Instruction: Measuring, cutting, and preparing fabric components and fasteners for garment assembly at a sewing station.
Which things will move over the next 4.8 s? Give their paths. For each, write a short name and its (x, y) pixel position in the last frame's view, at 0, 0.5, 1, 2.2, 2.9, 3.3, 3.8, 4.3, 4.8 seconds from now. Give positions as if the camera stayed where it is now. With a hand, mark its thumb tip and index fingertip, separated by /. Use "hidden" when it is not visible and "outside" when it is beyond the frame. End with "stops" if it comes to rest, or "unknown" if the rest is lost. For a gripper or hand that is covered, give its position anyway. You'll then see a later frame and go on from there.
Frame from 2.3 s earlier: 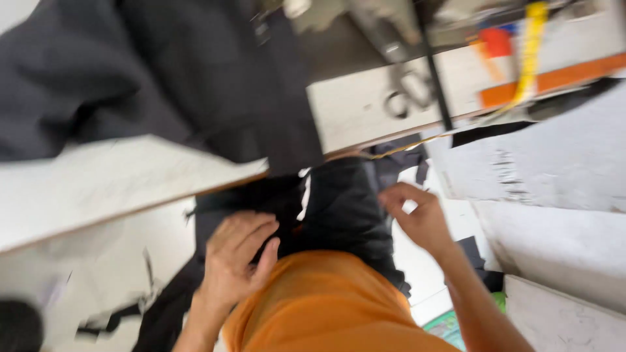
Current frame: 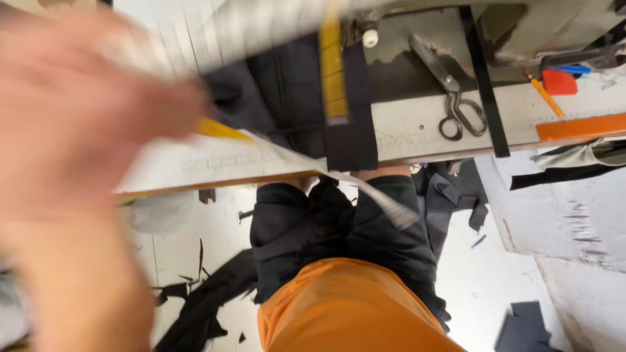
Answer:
dark gray trousers: (284, 98) (284, 98) (284, 98) (284, 98) (284, 98) (284, 98) (284, 98) (284, 98) (251, 144)
yellow measuring tape: (249, 132) hidden hidden (362, 128) (379, 127) (374, 127) (376, 130) (426, 256) hidden

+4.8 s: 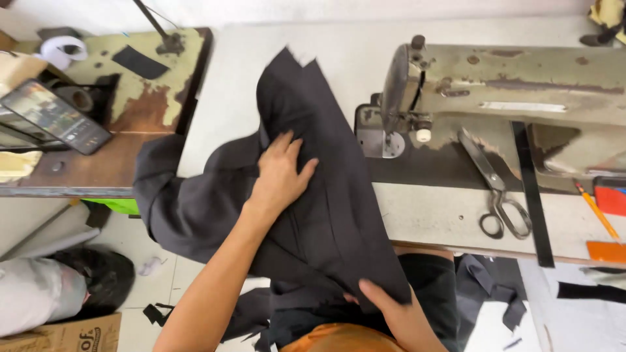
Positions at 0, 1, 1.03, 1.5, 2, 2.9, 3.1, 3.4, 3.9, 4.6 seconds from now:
dark gray trousers: (293, 200) (347, 257) (349, 258) (373, 284) stops
blue plastic lid: hidden outside outside outside outside (333, 161) (324, 166) stops
clear plastic box of metal fasteners: hidden outside outside outside outside (393, 208) stops
right hand: (363, 277)/(361, 271) outside outside outside (623, 295)/outside (414, 218)/(423, 184) (387, 195)/(387, 188) (372, 190)/(378, 186) (405, 183)/(396, 171) (380, 181)/(380, 185)

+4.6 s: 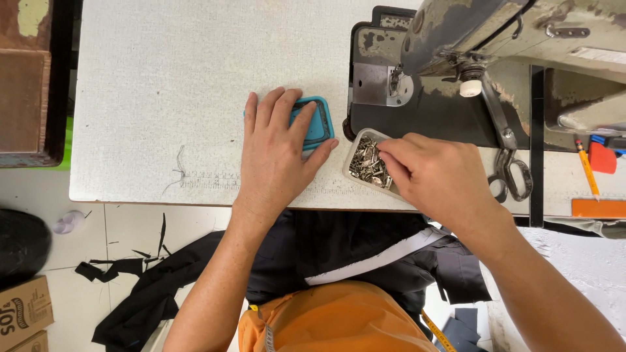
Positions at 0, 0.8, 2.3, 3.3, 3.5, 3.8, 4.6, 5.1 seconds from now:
blue plastic lid: (303, 124) (305, 123) (291, 128) stops
left hand: (336, 139)/(313, 105) (336, 139)/(315, 106) (398, 171)/(388, 169) (420, 186)/(411, 185) (399, 162)/(399, 166) (407, 177)/(395, 178) (410, 168)/(402, 171) (415, 170)/(408, 175)
right hand: (385, 149)/(383, 153) (400, 157)/(383, 155) (490, 200)/(493, 206) (481, 214)/(458, 208) (480, 214)/(460, 208) (522, 206)/(454, 189) (517, 216)/(466, 196) (506, 219)/(464, 200)

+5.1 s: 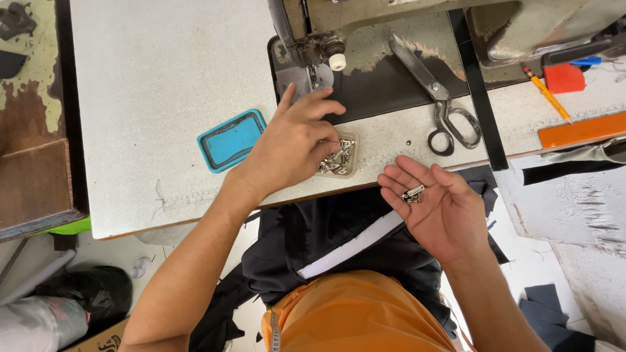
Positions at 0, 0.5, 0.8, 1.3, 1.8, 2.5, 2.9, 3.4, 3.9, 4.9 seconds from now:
dark gray trousers: (333, 240) (333, 240) (333, 240) (333, 240) (333, 240) (333, 240) (333, 240) (333, 240) (333, 240) (342, 262)
blue plastic lid: (233, 140) (233, 140) (246, 137) (221, 129) (320, 152) (314, 154) outside hidden hidden hidden
clear plastic box of metal fasteners: (336, 156) (336, 156) (336, 156) (336, 156) (336, 156) (312, 173) outside hidden hidden hidden
small metal hook fasteners: (413, 195) (390, 191) hidden hidden hidden hidden hidden hidden hidden hidden
left hand: (335, 145)/(331, 152) (385, 191)/(383, 201) (283, 161)/(273, 124) (235, 151)/(223, 121) (319, 179)/(323, 146) (318, 181)/(294, 106) (319, 163)/(298, 104) (299, 195)/(304, 183) (274, 279)/(281, 246) (305, 224)/(306, 243)
right hand: (434, 167)/(398, 161) (394, 174)/(371, 167) (608, 100)/(587, 106) outside unknown

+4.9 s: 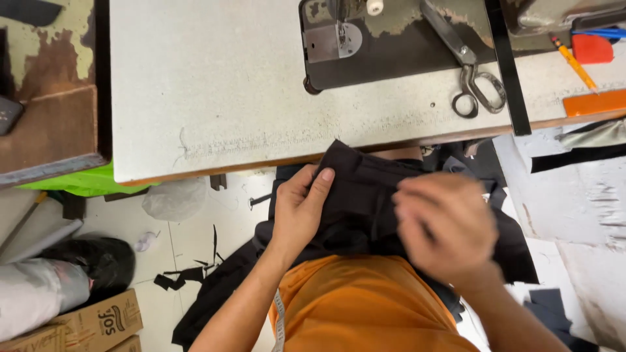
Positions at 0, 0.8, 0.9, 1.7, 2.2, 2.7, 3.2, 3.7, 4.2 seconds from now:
dark gray trousers: (362, 215) (369, 213) (361, 215) (349, 213) (374, 192) (359, 197) (356, 190) stops
large metal scissors: (466, 56) (466, 56) (466, 56) (466, 56) (453, 62) (401, 163) (405, 159) (395, 160) (400, 161)
left hand: (329, 172)/(328, 193) (339, 170)/(329, 194) (341, 173)/(345, 180) (336, 140)/(327, 154) (345, 110)/(349, 121) (340, 93)/(348, 96) (354, 93)/(352, 99) (353, 88)/(359, 92) (360, 76)/(357, 88)
right hand: (407, 198)/(401, 194) (372, 191)/(389, 157) (361, 183)/(368, 156) (363, 177)/(362, 163) (431, 44)/(438, 26) (376, 126)/(372, 142) (387, 110)/(380, 121) (376, 123)/(371, 133) (374, 113)/(366, 129)

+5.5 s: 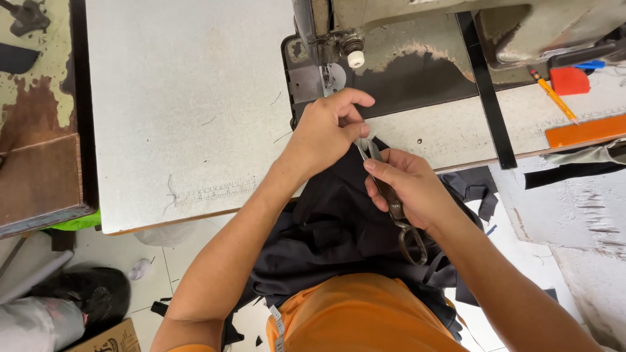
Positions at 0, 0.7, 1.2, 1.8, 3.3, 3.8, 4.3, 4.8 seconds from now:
dark gray trousers: (347, 230) (347, 223) (379, 223) (392, 222) (351, 246) (365, 240) (386, 238) (398, 227)
large metal scissors: (391, 200) (403, 196) (438, 83) (430, 83) stops
left hand: (364, 129)/(373, 106) (324, 150)/(309, 136) (320, 168)/(311, 167) (328, 170)/(320, 164) (328, 197)/(336, 189) (329, 189)/(333, 189) (321, 192)/(323, 191) (322, 190)/(323, 187)
right hand: (368, 161)/(370, 171) (374, 144)/(373, 163) (388, 93)/(386, 78) outside (335, 206)/(335, 213) (388, 149)/(396, 139) (436, 122)/(432, 121) outside

